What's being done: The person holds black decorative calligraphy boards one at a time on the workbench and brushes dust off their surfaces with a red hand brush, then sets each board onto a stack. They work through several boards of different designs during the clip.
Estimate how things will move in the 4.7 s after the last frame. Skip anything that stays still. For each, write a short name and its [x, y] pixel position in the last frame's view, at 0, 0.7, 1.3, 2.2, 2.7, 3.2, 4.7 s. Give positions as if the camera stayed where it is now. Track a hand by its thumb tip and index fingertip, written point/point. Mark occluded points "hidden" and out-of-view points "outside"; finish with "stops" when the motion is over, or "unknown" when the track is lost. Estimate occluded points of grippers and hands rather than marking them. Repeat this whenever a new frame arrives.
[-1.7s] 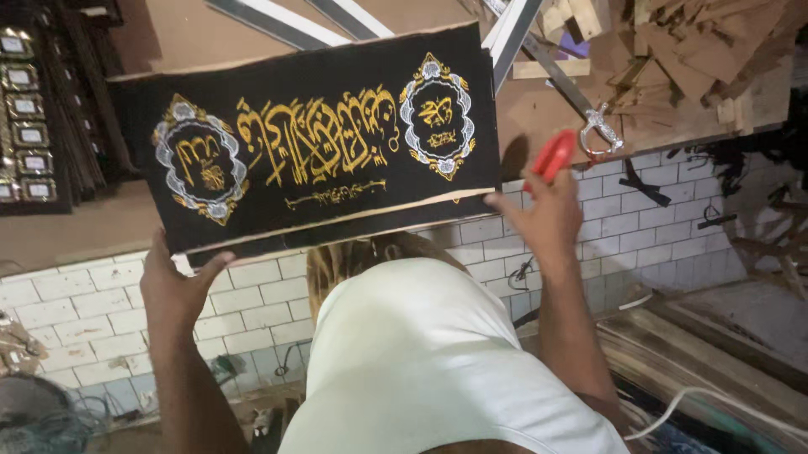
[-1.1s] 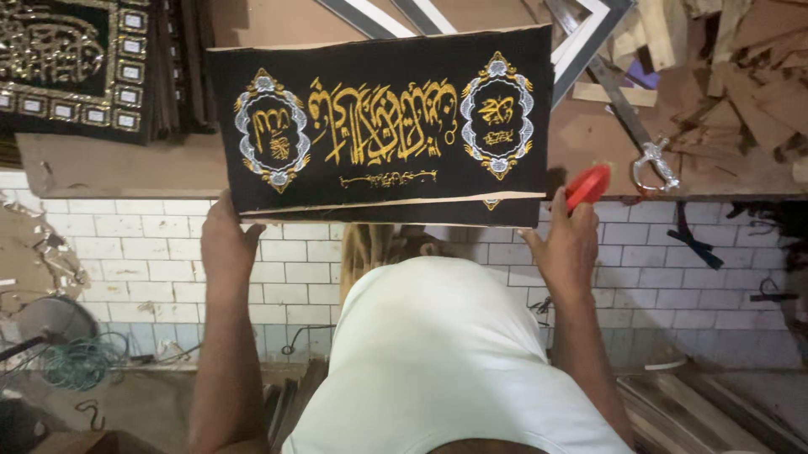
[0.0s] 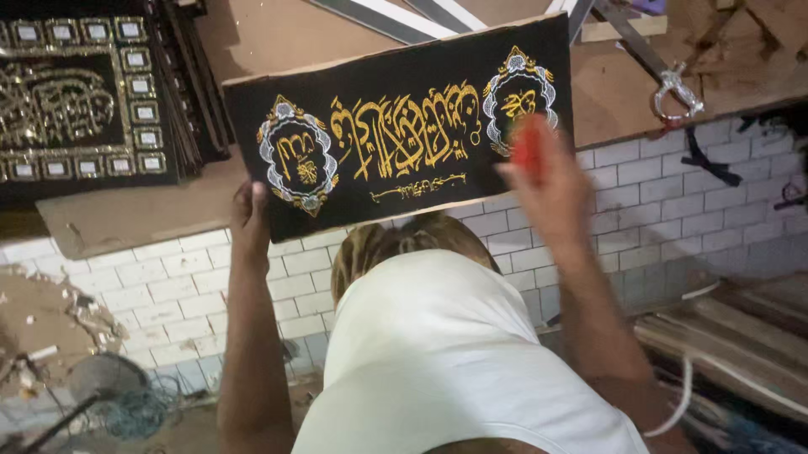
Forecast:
red hand brush with green-tipped bristles: [530, 146] [625, 165] [529, 111] [639, 51] [287, 165] [276, 219] [621, 107]
black board with gold calligraphy and two medallions: [404, 131] [407, 140] [410, 141] [417, 137] [399, 120] [377, 121] [406, 136]
left hand: [259, 187]/[262, 172] [261, 165]/[291, 165] [263, 165]/[295, 170] [269, 162]/[292, 171] [260, 196]/[257, 189] [269, 228]/[268, 208] [300, 241]/[262, 213]
right hand: [499, 172]/[533, 120] [605, 153]/[637, 127] [510, 120]/[524, 102] [619, 42]/[657, 14] [308, 172]/[281, 134] [291, 197]/[253, 186] [560, 154]/[596, 128]

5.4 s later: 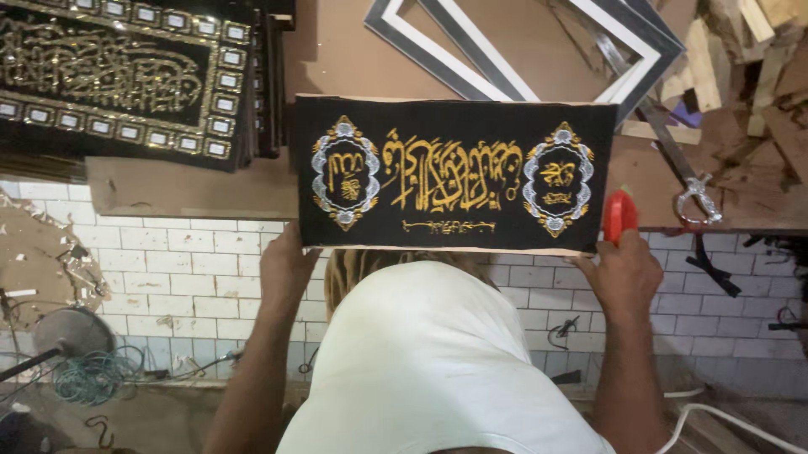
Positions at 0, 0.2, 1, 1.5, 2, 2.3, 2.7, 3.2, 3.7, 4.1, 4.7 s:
red hand brush with green-tipped bristles: [619, 217] [623, 221] [272, 141] [166, 97] outside [110, 2] [124, 12] [109, 7] [107, 10] [95, 6] [193, 194]
left hand: [321, 247]/[303, 228] [322, 249]/[305, 223] [172, 241]/[158, 221] [35, 220]/[24, 212] outside outside outside outside outside outside outside
right hand: [572, 264]/[601, 246] [572, 265]/[602, 248] [233, 218]/[253, 163] [149, 170]/[149, 121] [80, 60]/[92, 25] [93, 62]/[101, 38] [98, 66]/[110, 44] [80, 61]/[90, 39] [73, 61]/[89, 42] [60, 57]/[79, 39] [174, 216]/[161, 214]

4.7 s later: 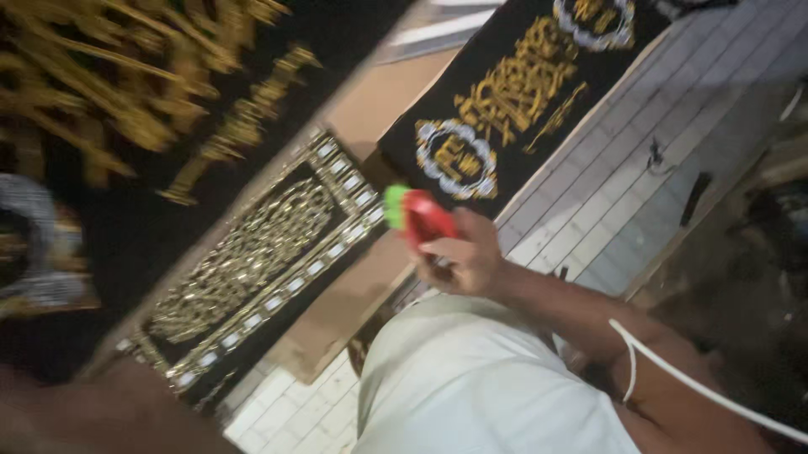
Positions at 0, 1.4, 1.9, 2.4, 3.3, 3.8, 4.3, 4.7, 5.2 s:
red hand brush with green-tipped bristles: [423, 219] outside outside [562, 76] [579, 4] outside [451, 99] [487, 202] [397, 169]
black board with gold calligraphy and two medallions: [139, 76] [507, 91] [516, 79] [508, 94] [509, 90] [506, 88] [507, 88] [499, 90] [500, 91]
left hand: [54, 377]/[2, 394] [478, 229]/[467, 224] [450, 209]/[426, 218] [428, 203]/[425, 206] [432, 199]/[434, 197] [431, 201]/[432, 199] [439, 220]/[424, 218] [464, 232]/[447, 225] [461, 236]/[446, 228]
right hand: [419, 255]/[426, 243] [658, 46]/[670, 28] [642, 26]/outside [564, 98]/[567, 63] [572, 29]/[571, 9] outside [464, 113]/[439, 83] [499, 193]/[474, 198] [443, 195]/[427, 201]

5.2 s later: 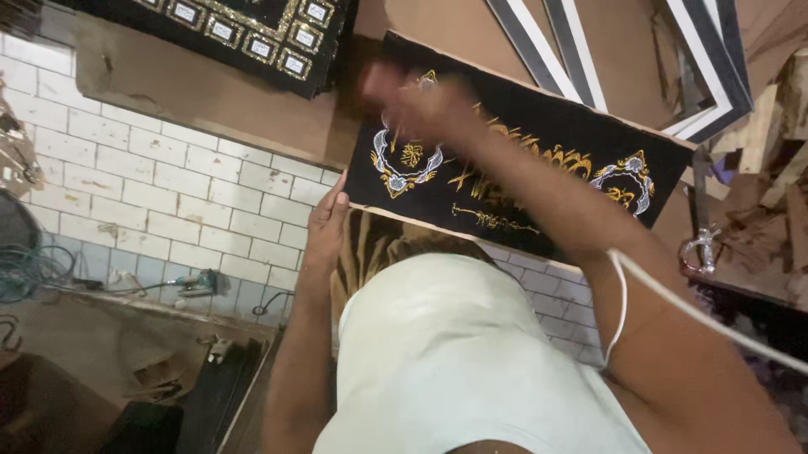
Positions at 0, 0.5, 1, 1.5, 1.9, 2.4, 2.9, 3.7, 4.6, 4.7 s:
red hand brush with green-tipped bristles: [384, 86] [456, 147] [594, 201] [717, 319] [646, 256] [393, 166] [235, 89] [283, 114] [309, 181] [318, 196]
left hand: [344, 195]/[348, 176] [338, 200]/[342, 179] [343, 201]/[344, 177] [338, 197]/[338, 172] [306, 175]/[314, 160] outside outside outside outside outside
right hand: [379, 154]/[366, 140] [457, 176]/[461, 149] [573, 233]/[605, 213] [695, 315]/[728, 310] [618, 253]/[669, 251] [370, 180]/[418, 147] [210, 106]/[248, 68] [260, 133]/[292, 102] [279, 184]/[313, 169] [290, 198]/[325, 182]

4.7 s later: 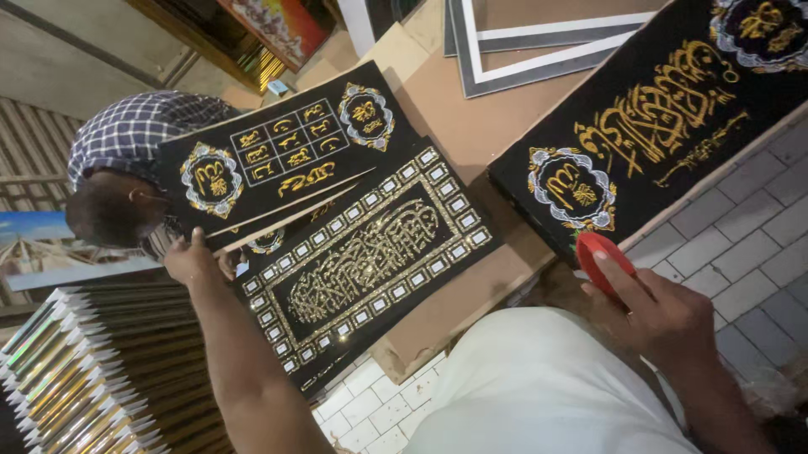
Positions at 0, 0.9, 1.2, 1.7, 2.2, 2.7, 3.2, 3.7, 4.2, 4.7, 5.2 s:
red hand brush with green-tipped bristles: [606, 266] [627, 261] [611, 262] [590, 248] [608, 241] [637, 239] [647, 249] [645, 251] [646, 250] [643, 241] [652, 243]
black board with nine-cell calligraphy grid: [288, 143] [319, 150] [320, 149] [324, 147] [314, 132] [328, 125] [332, 122] [336, 123] stops
left hand: [195, 222]/[185, 228] [273, 230]/[241, 243] [295, 229]/[262, 242] [286, 222]/[241, 249] [230, 209]/[226, 217] [279, 218]/[240, 213] [279, 210]/[251, 202] [301, 219]/[286, 227] [287, 215]/[282, 221] [322, 202]/[313, 215] [319, 207]/[300, 220]
right hand: [591, 288]/[602, 254] [613, 285]/[626, 250] [596, 283]/[611, 252] [579, 271]/[588, 240] [596, 266]/[605, 231] [621, 265]/[636, 229] [629, 273]/[648, 239] [624, 273]/[643, 238] [626, 272]/[646, 235] [624, 264]/[642, 232] [636, 265]/[650, 230]

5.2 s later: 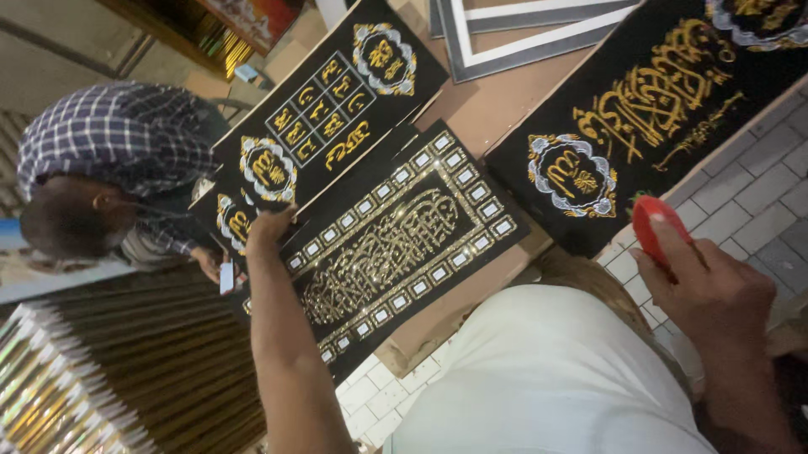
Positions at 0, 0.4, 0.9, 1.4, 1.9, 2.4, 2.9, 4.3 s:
red hand brush with green-tipped bristles: [660, 232] [668, 237] [757, 178] outside outside outside outside outside
black board with nine-cell calligraphy grid: [321, 110] [323, 91] [301, 21] [676, 17] [670, 66] [658, 63] [638, 87] [644, 82]
left hand: [303, 204]/[284, 218] [269, 180]/[276, 199] [246, 197]/[223, 218] [527, 218]/[502, 204] [673, 241]/[602, 231] [651, 233]/[583, 218] [620, 240]/[566, 237] [617, 232]/[580, 230]
right hand: [643, 254]/[659, 219] [649, 257]/[667, 226] [760, 191]/[797, 169] outside outside outside outside outside

